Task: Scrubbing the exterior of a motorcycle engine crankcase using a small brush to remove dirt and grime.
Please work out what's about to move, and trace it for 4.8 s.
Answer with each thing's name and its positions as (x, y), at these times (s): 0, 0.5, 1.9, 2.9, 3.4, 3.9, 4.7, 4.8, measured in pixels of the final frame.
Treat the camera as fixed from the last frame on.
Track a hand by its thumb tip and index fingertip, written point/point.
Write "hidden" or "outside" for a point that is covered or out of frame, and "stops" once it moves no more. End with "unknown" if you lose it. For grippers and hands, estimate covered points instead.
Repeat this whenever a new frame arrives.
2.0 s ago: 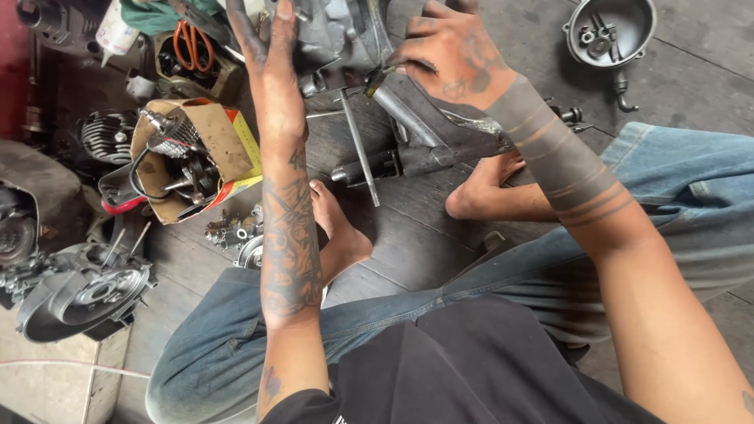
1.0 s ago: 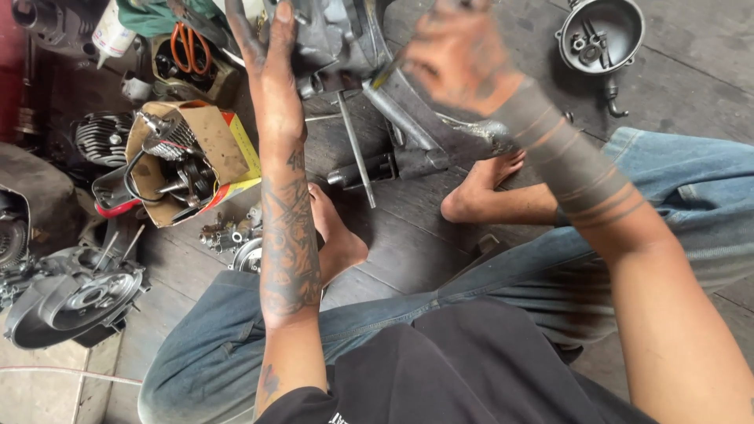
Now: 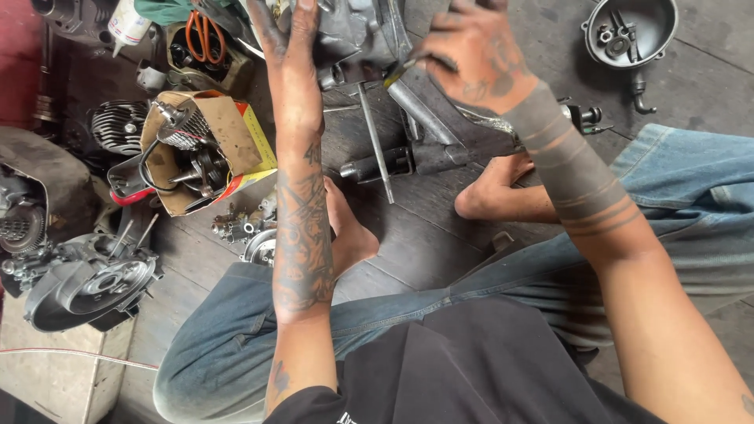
small yellow-handled brush: (403, 67) (368, 91) (482, 46) (377, 104) (366, 100) (332, 97) (308, 65) (312, 70)
grey metal engine crankcase with swing arm: (377, 54) (369, 47) (367, 46) (374, 56) (370, 43) (340, 37) (337, 33) (339, 41)
left hand: (307, 12)/outside (296, 12)/outside (284, 16)/(265, 0) (330, 92)/(319, 76) (334, 88)/(320, 72) (312, 78)/(299, 62) (306, 74)/(293, 58) (308, 74)/(294, 58)
right hand: (426, 59)/(426, 53) (397, 86)/(402, 78) (488, 67)/(490, 52) (409, 125)/(378, 103) (387, 120)/(363, 100) (362, 119)/(332, 98) (350, 111)/(320, 84) (336, 112)/(320, 75)

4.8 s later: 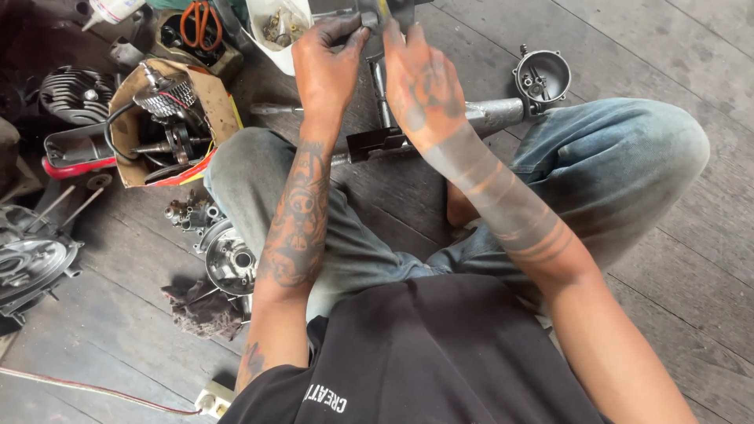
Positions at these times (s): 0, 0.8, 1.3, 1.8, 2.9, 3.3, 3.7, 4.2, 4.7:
small yellow-handled brush: (384, 14) (419, 21) (414, 54) (402, 31) outside (384, 4) outside (385, 5) (420, 16)
grey metal engine crankcase with swing arm: (397, 12) (399, 26) (408, 16) (410, 12) (396, 22) (385, 25) (381, 28) (388, 21) (396, 25)
left hand: (363, 33)/(355, 18) (365, 44)/(359, 22) (373, 42)/(365, 27) (371, 39)/(363, 23) (369, 44)/(364, 27) (367, 44)/(364, 27) (369, 49)/(364, 33) (367, 59)/(363, 31) (380, 79)/(366, 25)
right hand: (388, 60)/(392, 17) (452, 65)/(428, 21) (432, 78)/(414, 33) (420, 93)/(407, 34) (429, 24)/outside (413, 30)/(390, 5) (403, 37)/(379, 0) (409, 31)/(394, 0) (448, 32)/(431, 10)

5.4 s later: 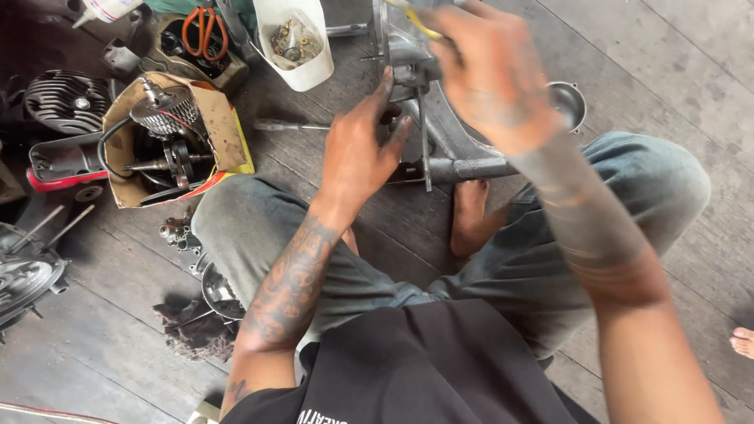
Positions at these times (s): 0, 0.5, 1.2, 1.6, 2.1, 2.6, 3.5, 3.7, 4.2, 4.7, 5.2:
small yellow-handled brush: (419, 24) (423, 60) (427, 53) (392, 32) (426, 54) (428, 65) (455, 68) (463, 127) (485, 89) (479, 152) (547, 156)
grey metal engine crankcase with swing arm: (417, 66) (414, 71) (409, 65) (401, 65) (403, 63) (414, 77) (424, 71) (428, 61) (441, 69) (444, 67) (454, 63)
left hand: (403, 123)/(390, 70) (403, 129)/(388, 72) (418, 147)/(402, 103) (421, 157)/(412, 122) (421, 155)/(410, 132) (424, 160)/(410, 139) (427, 154)/(413, 139) (432, 152)/(418, 135) (437, 154)/(423, 139) (437, 157)/(432, 139) (440, 156)/(434, 138)
right hand: (436, 49)/(417, 20) (447, 72)/(420, 52) (456, 68)/(438, 50) (425, 63)/(405, 39) (452, 77)/(434, 45) (461, 81)/(444, 59) (480, 102)/(464, 64) (489, 127)/(481, 116) (497, 100)/(493, 86) (498, 157)/(489, 148) (551, 160)/(549, 153)

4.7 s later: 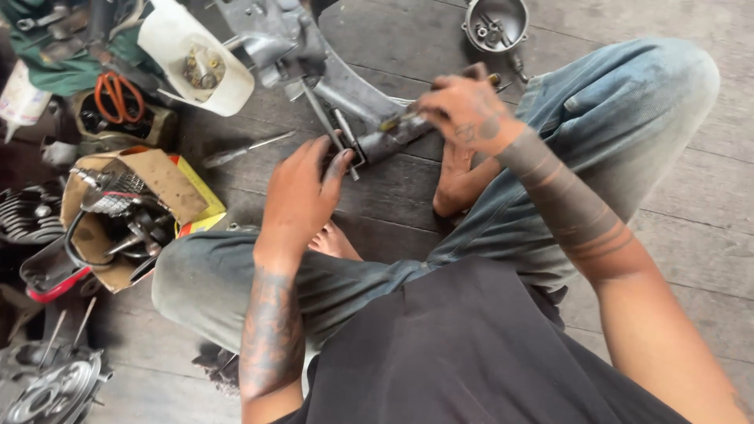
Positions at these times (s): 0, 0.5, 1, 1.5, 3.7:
small yellow-handled brush: (410, 114) (483, 85) (407, 122) (425, 106) hidden
grey metal engine crankcase with swing arm: (306, 64) (311, 56) (310, 62) (304, 58) (306, 39)
left hand: (347, 158)/(338, 138) (346, 158)/(337, 139) (337, 158)/(335, 139) (333, 155)/(331, 140) (292, 53)/outside
right hand: (431, 110)/(418, 105) (488, 88)/(483, 80) (422, 109)/(422, 110) (432, 105)/(429, 101) unknown

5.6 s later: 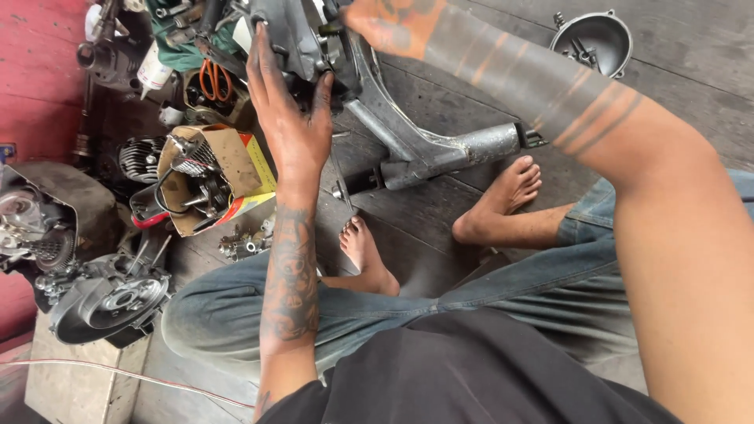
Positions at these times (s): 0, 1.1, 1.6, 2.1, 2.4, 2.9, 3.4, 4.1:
small yellow-handled brush: (339, 24) hidden hidden hidden (366, 72) (374, 75) (389, 83) (392, 90)
grey metal engine crankcase with swing arm: (344, 73) (346, 73) (346, 73) (348, 80) (347, 74) (343, 74) (356, 86) (358, 94)
left hand: (331, 80)/(265, 34) (333, 75)/(268, 28) (333, 75)/(269, 27) (337, 87)/(273, 39) (342, 85)/(277, 36) (310, 85)/(253, 34) (299, 61)/(301, 38) (324, 79)/(326, 63)

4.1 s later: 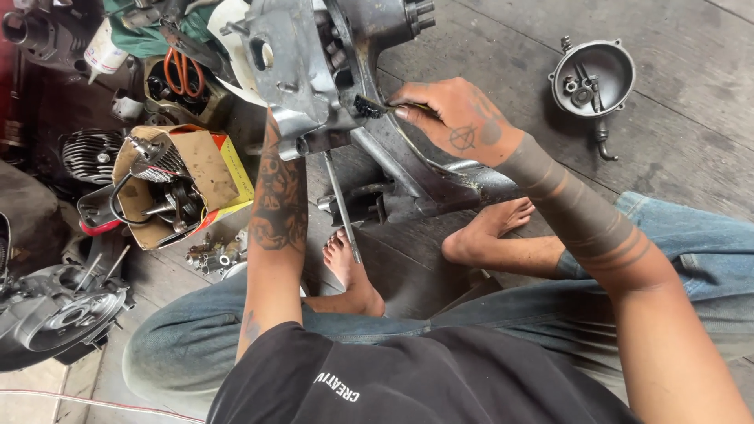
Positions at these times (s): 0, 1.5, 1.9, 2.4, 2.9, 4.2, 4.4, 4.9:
small yellow-handled brush: (388, 108) (195, 36) (261, 18) outside outside outside outside outside
grey metal engine crankcase with swing arm: (346, 101) (280, 75) (289, 76) (296, 76) (287, 86) (293, 78) stops
left hand: (312, 84)/(314, 67) (296, 116)/(234, 56) (304, 116)/(238, 62) (300, 118)/(237, 59) (293, 135)/(232, 74) (298, 128)/(235, 69) (297, 130)/(236, 71) (297, 128)/(229, 68)
right hand: (401, 114)/(396, 112) (258, 38)/(210, 34) (312, 6)/(273, 7) outside outside outside outside outside

